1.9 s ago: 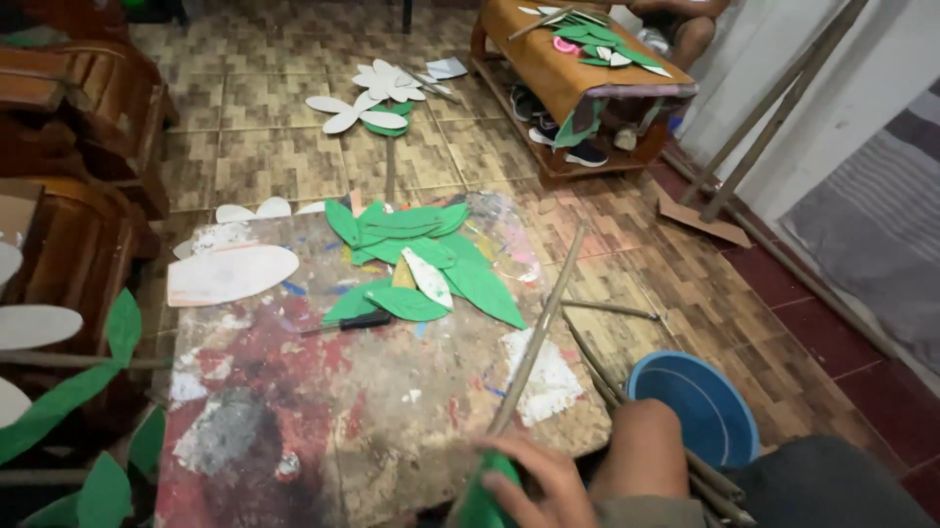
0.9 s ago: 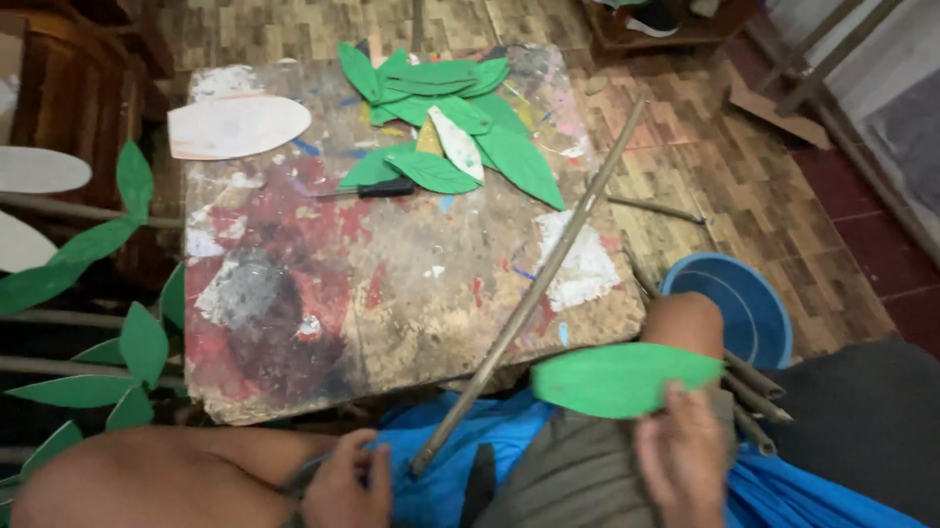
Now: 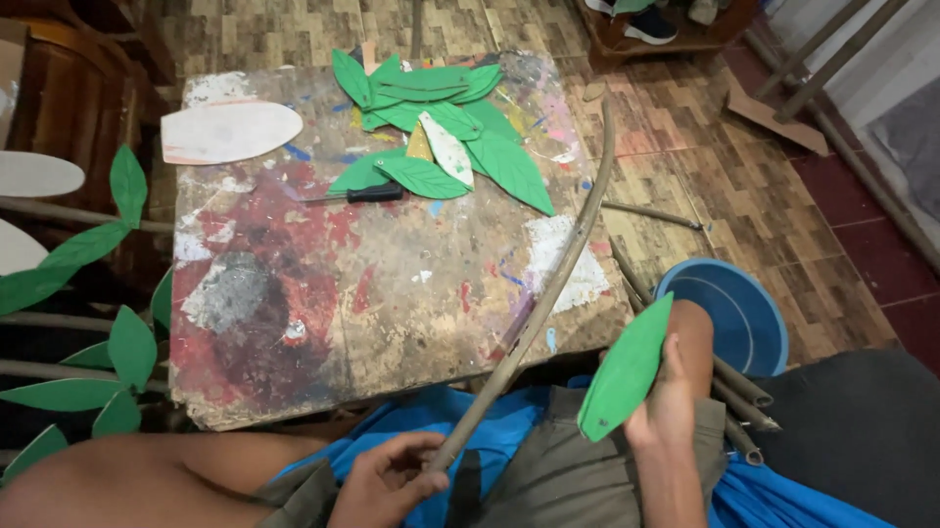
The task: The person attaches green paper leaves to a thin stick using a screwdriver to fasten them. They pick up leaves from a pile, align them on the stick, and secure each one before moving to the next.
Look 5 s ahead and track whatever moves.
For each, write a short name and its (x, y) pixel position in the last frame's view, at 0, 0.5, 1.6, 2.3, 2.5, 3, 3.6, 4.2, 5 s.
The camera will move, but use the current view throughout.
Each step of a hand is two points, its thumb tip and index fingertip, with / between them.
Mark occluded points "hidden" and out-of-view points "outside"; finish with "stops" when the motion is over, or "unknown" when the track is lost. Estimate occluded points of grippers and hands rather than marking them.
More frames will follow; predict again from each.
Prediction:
long thin curved wooden stick: (555, 287) (557, 280) (547, 286) (570, 272) (572, 269) (572, 267) (564, 270) (576, 281) (730, 241)
stacked green paper leaves with a screw: (627, 368) (603, 354) (596, 357) (597, 357) (600, 354) (600, 366) (627, 387) (622, 363) (644, 383)
left hand: (447, 476)/(444, 441) (448, 467)/(439, 444) (434, 456)/(432, 435) (456, 477)/(454, 450) (453, 476)/(452, 451) (454, 468)/(452, 451) (447, 457)/(453, 449) (512, 401)/(528, 407) (575, 471)/(563, 436)
right hand: (673, 335)/(642, 320) (655, 343)/(643, 326) (647, 343)/(632, 325) (648, 344)/(633, 326) (658, 339)/(639, 322) (653, 339)/(631, 324) (631, 339)/(605, 337) (634, 341)/(622, 320) (639, 343)/(625, 353)

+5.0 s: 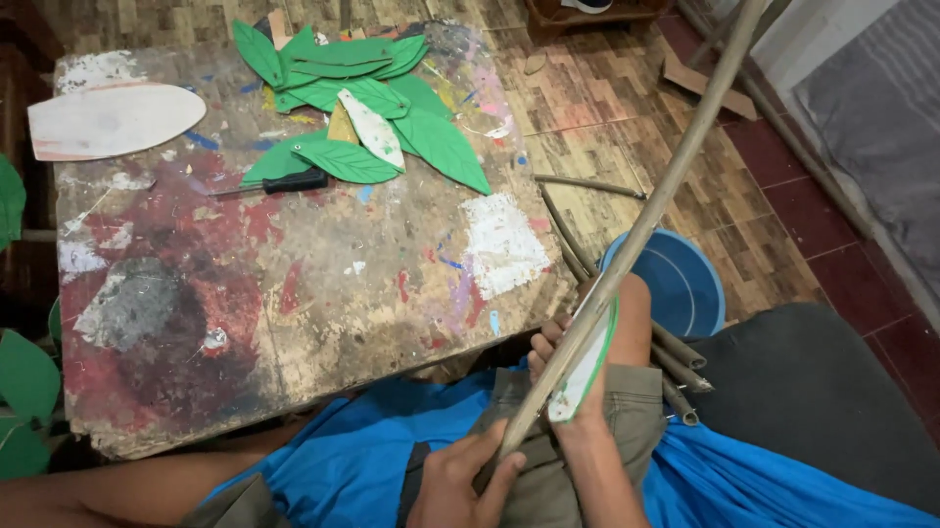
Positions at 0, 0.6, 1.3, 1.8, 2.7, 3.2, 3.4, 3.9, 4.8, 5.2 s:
long thin curved wooden stick: (656, 208) (656, 207) (668, 213) (611, 219) (494, 220) (489, 228) (487, 219) (489, 215) (479, 229) (481, 228)
stacked green paper leaves with a screw: (586, 356) (583, 357) (582, 358) (564, 335) (461, 304) (460, 303) (452, 305) (471, 275) (460, 303) (460, 303)
black-handled screwdriver: (282, 182) (282, 182) (282, 182) (282, 182) (282, 182) (282, 182) (282, 182) (276, 193) (510, 370) (509, 374)
left hand: (520, 454)/(509, 419) (522, 452)/(521, 418) (523, 458)/(515, 416) (494, 453)/(485, 418) (446, 422)/(457, 404) (455, 375)/(464, 398) (460, 377)/(466, 389) (456, 373)/(450, 368) (451, 370)/(446, 333) (452, 372)/(446, 333)
right hand: (580, 317)/(566, 329) (584, 318)/(566, 326) (600, 318)/(569, 326) (604, 317)/(580, 328) (463, 278)/(492, 292) (462, 278)/(490, 292) (436, 254)/(470, 227) (298, 197)/(297, 193) (532, 387)/(522, 352) (532, 393)/(522, 354)

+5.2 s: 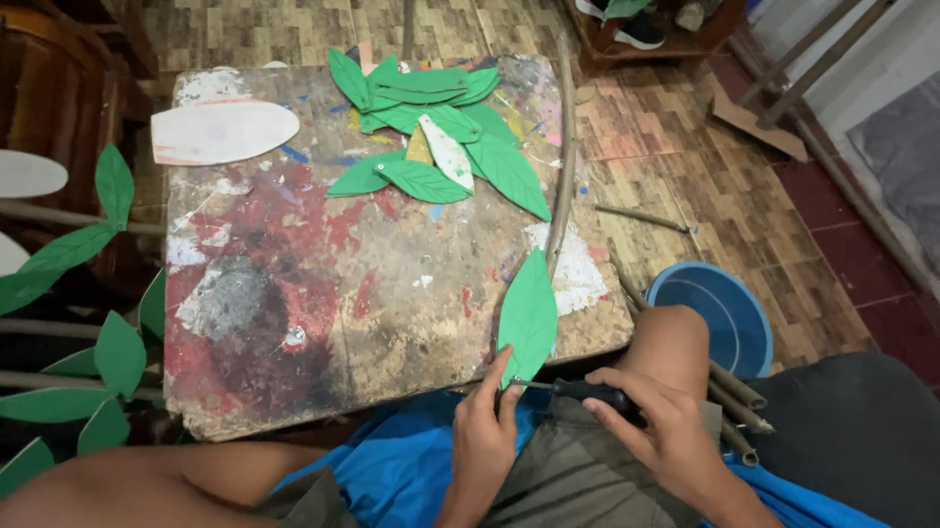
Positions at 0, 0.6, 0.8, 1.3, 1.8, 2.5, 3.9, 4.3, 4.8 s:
black-handled screwdriver: (576, 390) (584, 383) (585, 382) (570, 366) (558, 364) (567, 368) (584, 372) (574, 370) (573, 375)
right hand: (598, 410)/(589, 372) (607, 398)/(599, 365) (603, 404)/(597, 365) (582, 392)/(552, 377) (573, 375)/(564, 341) (583, 397)/(553, 377) (562, 373)/(614, 387) (587, 386)/(568, 373) (602, 379)/(570, 355)

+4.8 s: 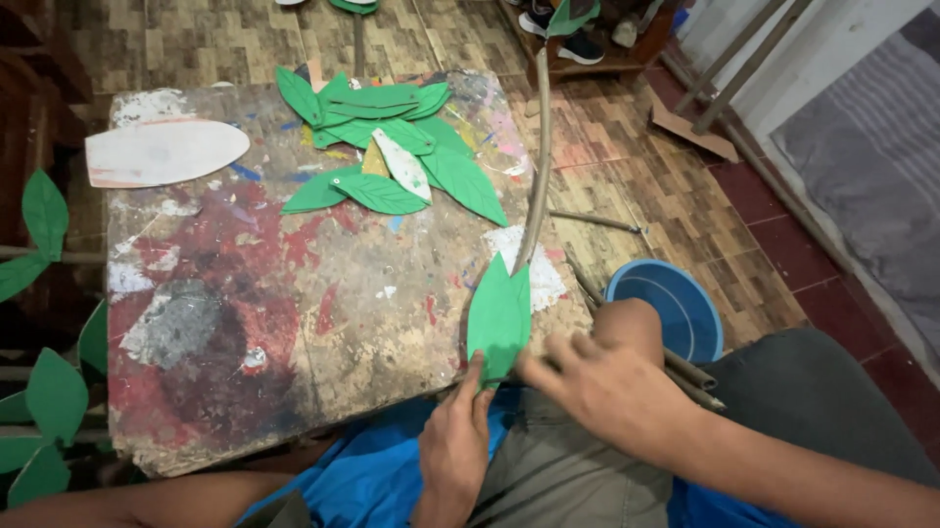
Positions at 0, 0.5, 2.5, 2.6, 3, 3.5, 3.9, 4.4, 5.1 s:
long thin curved wooden stick: (524, 255) (527, 258) (539, 260) (540, 261) (545, 272) (546, 265) (492, 242) stops
stacked green paper leaves with a screw: (498, 320) (501, 319) (503, 325) (504, 328) (506, 333) (502, 319) (456, 299) (459, 304) (469, 304)
black-handled screwdriver: (535, 373) (543, 381) (543, 405) (540, 406) (541, 423) (544, 405) (533, 382) (502, 365) (512, 373)
left hand: (489, 395)/(477, 351) (493, 395)/(483, 352) (485, 394)/(466, 368) (486, 394)/(467, 368) (487, 396)/(469, 362) (483, 390)/(465, 362) (453, 379)/(433, 360) stops
right hand: (563, 374)/(530, 354) (536, 399)/(567, 365) (542, 376)/(550, 418) (533, 374)/(558, 423) (536, 389)/(537, 417) (548, 382)/(546, 403) (537, 396)/(537, 372) (510, 348)/(539, 366) (531, 361)/(563, 401)

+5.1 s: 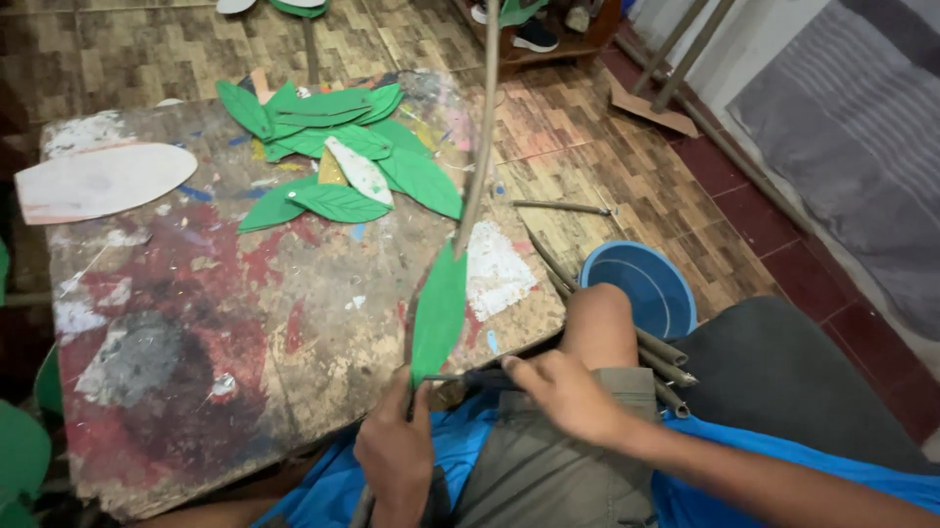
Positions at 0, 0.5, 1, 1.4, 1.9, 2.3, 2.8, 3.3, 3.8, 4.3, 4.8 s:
long thin curved wooden stick: (460, 249) (461, 254) (473, 257) (471, 257) (469, 255) (477, 256) (471, 251) (476, 255) (477, 248) (429, 223) (428, 211)
stacked green paper leaves with a screw: (439, 312) (440, 319) (443, 321) (443, 319) (442, 319) (442, 319) (443, 315) (440, 318) (442, 313) (394, 307) (397, 307)
black-handled screwdriver: (486, 378) (492, 398) (482, 400) (496, 407) (488, 398) (485, 400) (492, 400) (479, 398) (495, 402) (464, 306) (452, 303)
left hand: (425, 390)/(408, 371) (426, 395)/(406, 371) (428, 399)/(409, 373) (429, 394)/(410, 372) (428, 393)/(409, 372) (429, 395)/(409, 372) (431, 390)/(409, 373) (425, 394)/(406, 373) (427, 391)/(411, 375) (406, 392)/(386, 377) (393, 393)/(394, 398)
right hand: (503, 364)/(538, 401) (508, 415)/(532, 409) (524, 415)/(524, 398) (513, 387)/(541, 436) (503, 405)/(530, 415) (503, 419)/(517, 392) (504, 385)/(526, 421) (523, 395)/(523, 397) (493, 385)/(520, 418) (464, 316)/(478, 314) (412, 312)/(436, 313)

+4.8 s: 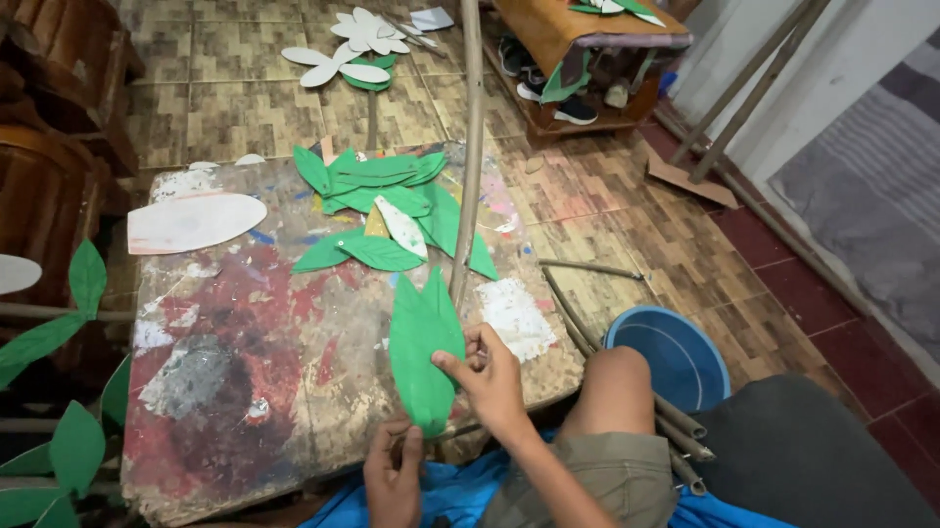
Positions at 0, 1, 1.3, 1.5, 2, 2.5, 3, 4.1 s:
long thin curved wooden stick: (461, 264) (402, 269) (395, 269) (396, 273) (396, 274) (396, 280) (423, 271) (438, 270)
stacked green paper leaves with a screw: (426, 349) (385, 378) (392, 377) (401, 378) (409, 377) (421, 393) (417, 390) (435, 409)
black-handled screwdriver: (472, 348) (424, 329) stops
left hand: (414, 432)/(415, 437) (366, 415)/(391, 394) (376, 414)/(391, 387) (377, 420)/(385, 392) (382, 423)/(386, 406) (392, 424)/(390, 451) (387, 429)/(386, 401) (393, 386)/(426, 373)
right hand: (438, 354)/(460, 357) (364, 409)/(409, 345) (375, 400)/(423, 337) (383, 395)/(428, 335) (391, 391)/(424, 340) (412, 387)/(422, 362) (386, 391)/(426, 334) (451, 371)/(457, 364)

